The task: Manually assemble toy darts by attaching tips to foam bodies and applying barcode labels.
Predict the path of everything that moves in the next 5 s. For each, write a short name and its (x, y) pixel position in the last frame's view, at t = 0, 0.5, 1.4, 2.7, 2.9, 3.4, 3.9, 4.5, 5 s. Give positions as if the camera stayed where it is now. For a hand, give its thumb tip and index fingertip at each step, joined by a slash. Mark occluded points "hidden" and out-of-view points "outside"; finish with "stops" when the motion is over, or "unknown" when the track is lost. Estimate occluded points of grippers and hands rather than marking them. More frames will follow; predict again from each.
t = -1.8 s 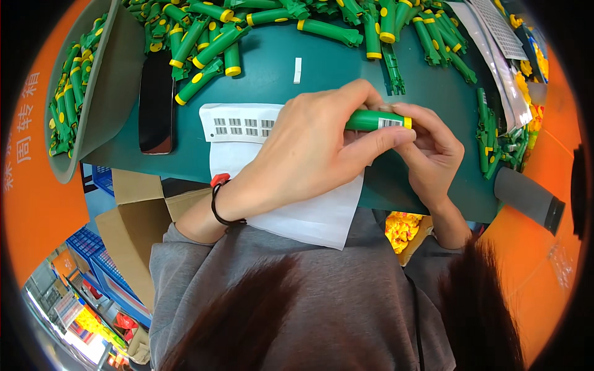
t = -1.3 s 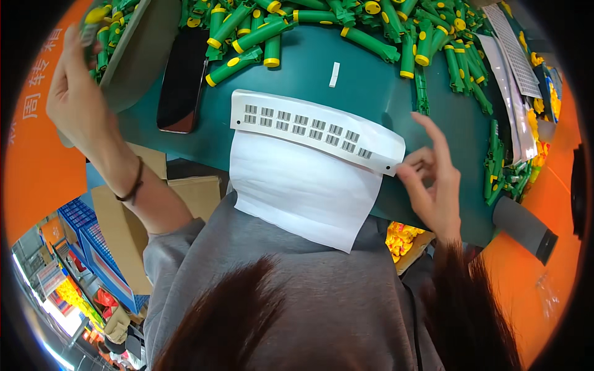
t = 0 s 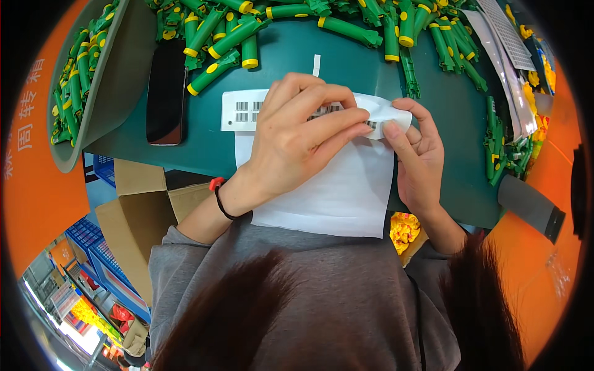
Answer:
white barcode label sheet: (317, 160) (317, 159) (326, 176) (326, 176) (326, 176) (326, 176) (314, 157) (313, 165) (314, 160)
green dart with yellow tip: (451, 44) (451, 44) (450, 37) (382, 111) (380, 111) (377, 122) hidden hidden hidden
small barcode sticker: (370, 125) (369, 124) (341, 111) (400, 118) (397, 117) hidden hidden hidden hidden
left hand: (349, 128)/(359, 114) (347, 128)/(356, 114) (339, 110)/(337, 103) (379, 111)/(378, 102) (379, 111)/(374, 102) (401, 125)/(393, 114) (200, 71)/(185, 35) (338, 138)/(348, 111) (334, 130)/(343, 115)
right hand: (389, 126)/(392, 100) (388, 125)/(391, 99) (437, 39)/(448, 26) (400, 136)/(408, 103) (399, 136)/(406, 103) (400, 137)/(405, 107) (389, 141)/(390, 138) (374, 115)/(358, 112) (369, 125)/(352, 120)

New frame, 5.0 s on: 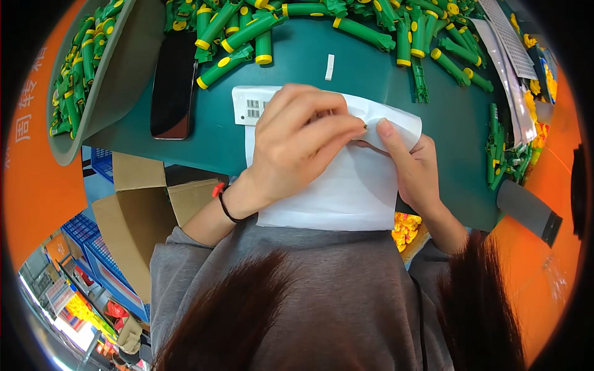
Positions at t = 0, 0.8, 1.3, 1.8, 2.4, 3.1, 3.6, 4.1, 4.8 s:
white barcode label sheet: (327, 160) (339, 160) (341, 158) (341, 158) (341, 158) (341, 158) (341, 158) (341, 158) (324, 166)
green dart with yellow tip: (450, 68) (450, 68) (452, 56) (408, 88) (402, 109) (379, 118) (380, 125) hidden hidden
small barcode sticker: (364, 127) (360, 119) (357, 113) (361, 111) (400, 109) (402, 125) (398, 124) hidden hidden
left hand: (348, 131)/(359, 116) (346, 126)/(350, 115) (348, 114)/(347, 108) (352, 113)/(348, 104) (369, 107)/(371, 95) (374, 118)/(373, 107) (395, 127)/(384, 118) unknown
right hand: (381, 127)/(363, 122) (389, 119)/(372, 126) (447, 70)/(451, 52) (433, 80)/(428, 61) (412, 128)/(419, 95) (399, 140)/(408, 106) (399, 146)/(406, 111) (379, 201)/(367, 185) (387, 121)/(362, 116)

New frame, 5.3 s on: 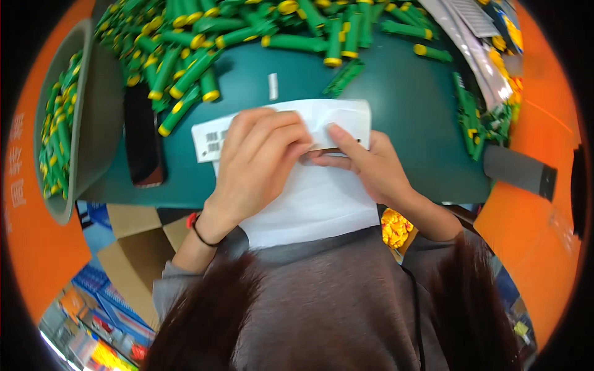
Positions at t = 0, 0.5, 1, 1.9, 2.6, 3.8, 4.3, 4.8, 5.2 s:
white barcode label sheet: (302, 172) (303, 176) (303, 176) (303, 176) (303, 176) (288, 174) (292, 175) (291, 201) (291, 201)
green dart with yellow tip: (432, 53) (436, 55) (336, 118) (328, 131) (333, 130) hidden hidden hidden hidden
green dart with yellow tip: (407, 31) (407, 31) (407, 31) (407, 31) (407, 31) (407, 31) (407, 31) (407, 30) (332, 119)
small barcode sticker: (311, 137) (296, 131) (342, 124) (357, 125) (355, 123) hidden hidden hidden hidden
small barcode sticker: hidden hidden hidden hidden hidden (312, 126) (317, 135) (288, 120) (290, 110)
left hand: (300, 147)/(303, 134) (289, 132)/(284, 127) (307, 130)/(305, 120) (330, 128)/(325, 119) (341, 127)/(333, 116) (293, 136)/(297, 113) (297, 138)/(300, 128) (278, 122)/(274, 115) (271, 112)/(269, 102)
right hand: (343, 122)/(325, 128) (432, 63)/(427, 45) (358, 134)/(363, 102) unknown

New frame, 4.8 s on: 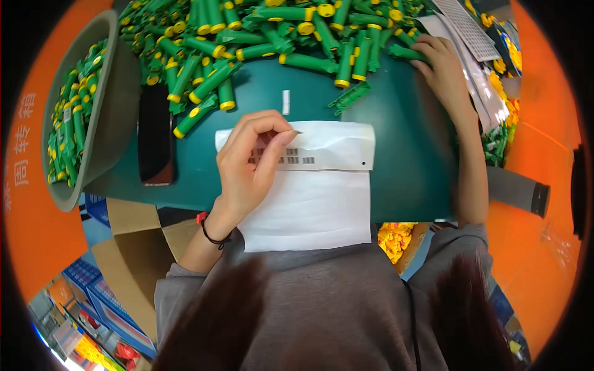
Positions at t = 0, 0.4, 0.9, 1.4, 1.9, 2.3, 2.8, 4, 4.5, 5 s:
white barcode label sheet: (302, 184) (302, 184) (302, 184) (302, 184) (302, 184) (302, 184) (285, 194) (295, 177) stops
green dart with yellow tip: (408, 53) (329, 136) (314, 144) (318, 143) (347, 147) (357, 163) hidden hidden hidden hidden
small barcode sticker: (296, 133) (301, 123) (338, 139) (338, 138) (359, 146) hidden hidden hidden hidden hidden
small barcode sticker: hidden hidden hidden hidden hidden hidden (292, 196) (317, 150) (318, 148) (306, 145)
left hand: (287, 134)/(284, 127) (284, 124)/(283, 114) (324, 142)/(320, 133) (324, 139)/(321, 131) (350, 150)/(347, 149) (363, 168)/(369, 148) (84, 123)/(71, 111) (299, 159)/(302, 148) (304, 153)/(306, 140) (304, 152)/(304, 145)
right hand: (420, 57)/(417, 40) (353, 143)/(343, 110) (344, 158)/(343, 121) (344, 155)/(342, 119) (389, 132)/(355, 94) (400, 95)/(298, 67) (329, 209)/(312, 210) (330, 137)/(311, 138) (338, 136)/(320, 135) (336, 134)/(321, 131)

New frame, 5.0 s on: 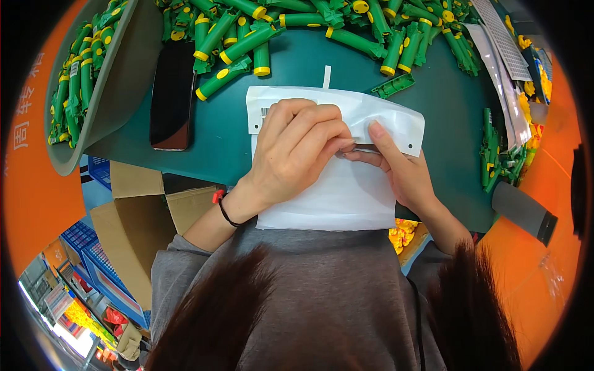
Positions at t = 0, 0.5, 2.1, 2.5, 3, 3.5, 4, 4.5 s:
white barcode label sheet: (329, 158) (335, 189) stops
green dart with yellow tip: (459, 54) (464, 50) (386, 126) (382, 126) (399, 129) (396, 126) (390, 127) (389, 127)
small barcode sticker: (341, 128) (329, 123) (399, 129) (396, 129) (403, 133) (410, 129) (399, 128) (397, 127)
left hand: (338, 135)/(342, 127) (317, 120)/(313, 114) (382, 121)/(377, 111) (378, 120)/(373, 112) (385, 122)/(389, 112) (385, 119)/(386, 112) (381, 119)/(377, 112) (377, 118)/(373, 109)
right hand: (375, 122)/(356, 116) (457, 53)/(464, 45) (392, 147)/(409, 118) (392, 146)/(406, 117) (396, 150)/(410, 112) (398, 143)/(412, 109) (394, 144)/(405, 113) unknown

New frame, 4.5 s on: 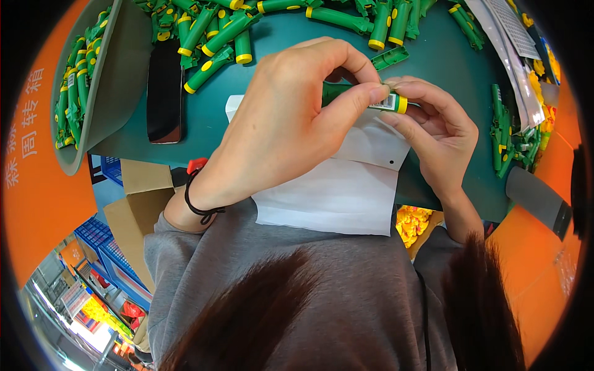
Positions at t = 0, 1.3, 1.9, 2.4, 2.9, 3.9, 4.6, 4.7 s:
white barcode label sheet: (327, 167) (298, 141) (309, 148) (309, 149) (320, 142) (322, 156) stops
green dart with yellow tip: (466, 28) (466, 28) (466, 28) (466, 28) (466, 28) (396, 73) (361, 95) (359, 95)
small barcode sticker: hidden (323, 103) (329, 114) (327, 118) (328, 101) (307, 94) (387, 101) (383, 99)
left hand: (363, 92)/(358, 84) (309, 119)/(311, 91) (312, 122)/(315, 101) (308, 122)/(311, 108) (308, 104)/(305, 95) (295, 97)/(287, 90) (360, 95)/(356, 86) (362, 95)/(358, 85)

